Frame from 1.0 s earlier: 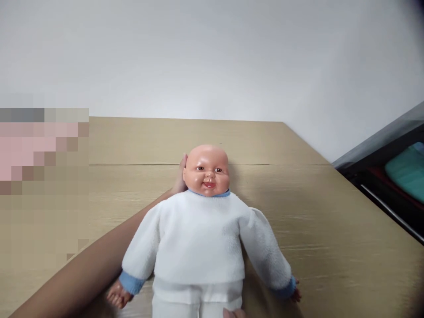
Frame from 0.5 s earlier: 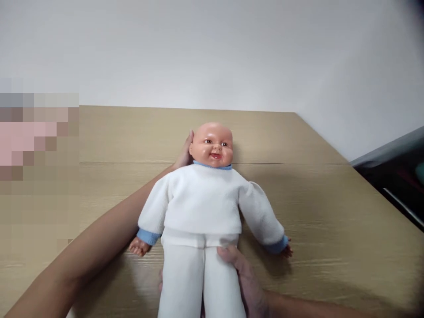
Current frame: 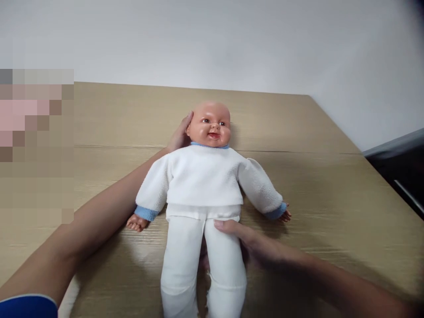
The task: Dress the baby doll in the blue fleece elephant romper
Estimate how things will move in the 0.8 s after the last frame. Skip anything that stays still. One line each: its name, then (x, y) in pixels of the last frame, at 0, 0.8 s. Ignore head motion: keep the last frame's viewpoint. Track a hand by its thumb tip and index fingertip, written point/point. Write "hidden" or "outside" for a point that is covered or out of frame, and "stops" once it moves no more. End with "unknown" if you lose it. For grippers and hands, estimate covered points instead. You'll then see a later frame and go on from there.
baby doll in white outfit: (204, 199) (204, 190)
right hand: (213, 217)/(204, 256) outside/(222, 297)

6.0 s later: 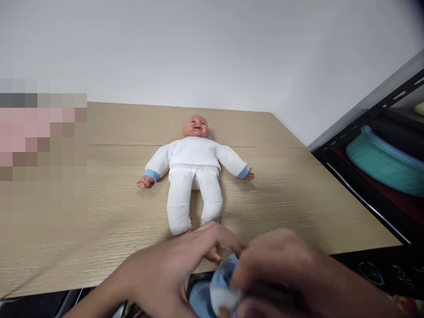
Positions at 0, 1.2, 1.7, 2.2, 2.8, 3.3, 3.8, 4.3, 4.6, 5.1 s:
blue fleece elephant romper: (217, 293) (207, 238) (201, 243) (198, 233) (192, 253) (189, 270) (189, 267) (189, 260) (199, 240) (196, 231)
left hand: outside/(240, 275) (189, 269)/(194, 248) (185, 288)/(215, 241) (171, 246)/(200, 243) (185, 296)/(198, 235) (177, 261)/(181, 240) (172, 258)/(174, 249) (167, 246)/(167, 231) (171, 223)/(173, 214) (165, 197)/(168, 207)
right hand: (234, 300)/(235, 293) (212, 226)/(210, 218) (207, 230)/(204, 228) (209, 221)/(209, 245) (205, 250)/(192, 232) unknown

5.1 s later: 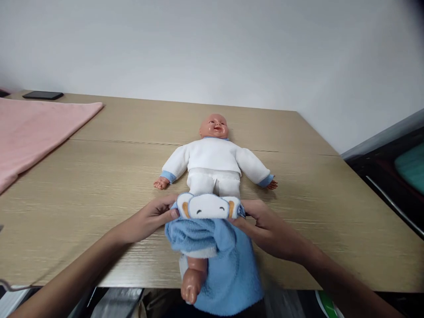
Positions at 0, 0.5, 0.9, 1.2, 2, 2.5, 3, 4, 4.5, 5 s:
blue fleece elephant romper: (216, 250) (224, 260) (237, 268) (240, 249) (244, 254) (240, 246) (239, 240) (241, 262) (240, 256) (241, 241)
left hand: (184, 208)/(185, 216) (219, 233)/(220, 195) (229, 253)/(225, 244) (237, 245)/(239, 234) (240, 263)/(237, 254) (233, 233)/(235, 229) unknown
right hand: (226, 216)/(237, 229) (241, 241)/(221, 223) outside/(267, 291) (258, 240)/(235, 233) (249, 265)/(254, 270) (258, 249)/(239, 243) (248, 256)/(234, 224) (261, 268)/(258, 260) (261, 266)/(249, 248) (259, 252)/(266, 229)

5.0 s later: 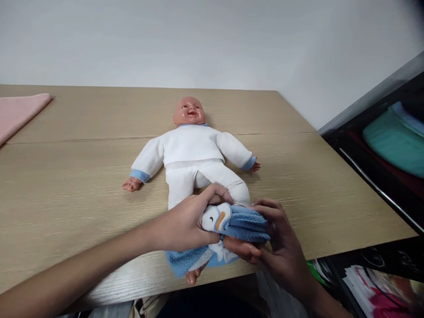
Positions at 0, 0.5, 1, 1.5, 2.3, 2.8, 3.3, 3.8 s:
blue fleece elephant romper: (225, 233) (216, 228) (216, 230) (210, 225) (208, 205) (203, 203) (200, 189) (202, 186)
left hand: (221, 240)/(232, 207) (215, 234)/(222, 218) (209, 237)/(209, 211) (180, 226)/(177, 207) (171, 183)/(164, 192) (174, 176)/(169, 176) (180, 155)/(173, 160) (181, 148)/(174, 156)
right hand: (245, 239)/(250, 215) (243, 226)/(242, 214) (246, 206)/(245, 203) (220, 198)/(221, 193) (217, 164)/(218, 168) (212, 163)/(215, 167) (216, 146)/(222, 153) (216, 142)/(219, 150)

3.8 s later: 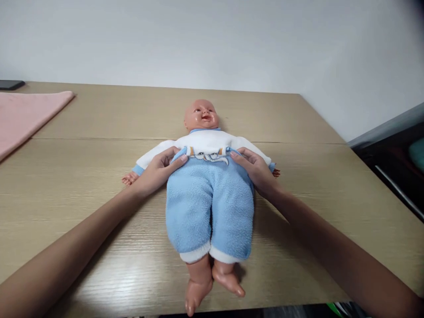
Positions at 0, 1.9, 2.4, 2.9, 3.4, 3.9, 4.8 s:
blue fleece elephant romper: (211, 199) (212, 200) (210, 191) (210, 208) (209, 202) (208, 200) (202, 201)
right hand: (230, 153)/(232, 160) (238, 169)/(230, 167) (241, 164)/(235, 174) (252, 172)/(248, 174) (245, 159)/(244, 162) (245, 156)/(242, 155) (231, 142)/(231, 140)

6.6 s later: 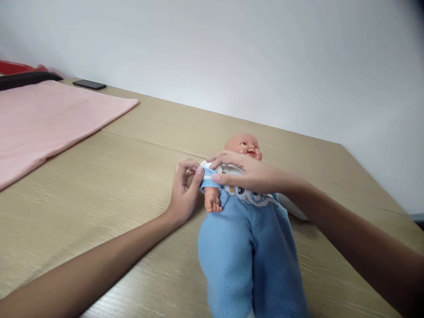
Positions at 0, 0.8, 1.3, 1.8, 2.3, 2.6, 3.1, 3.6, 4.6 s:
baby doll in white outfit: (246, 196) (243, 197) (243, 197) (243, 194) (242, 189) (244, 191) (238, 192) (245, 189) (240, 192)
blue fleece elephant romper: (250, 240) (247, 241) (249, 243) (250, 238) (246, 231) (246, 231) (235, 235) (241, 229) (236, 233)
right hand: (213, 175)/(206, 173) (220, 161)/(216, 162) (217, 162)/(220, 163) (233, 161)/(232, 156) (265, 187)/(271, 198) (290, 205)/(286, 195) (309, 218)/(311, 205) (293, 192)/(309, 186) (290, 186)/(286, 194)

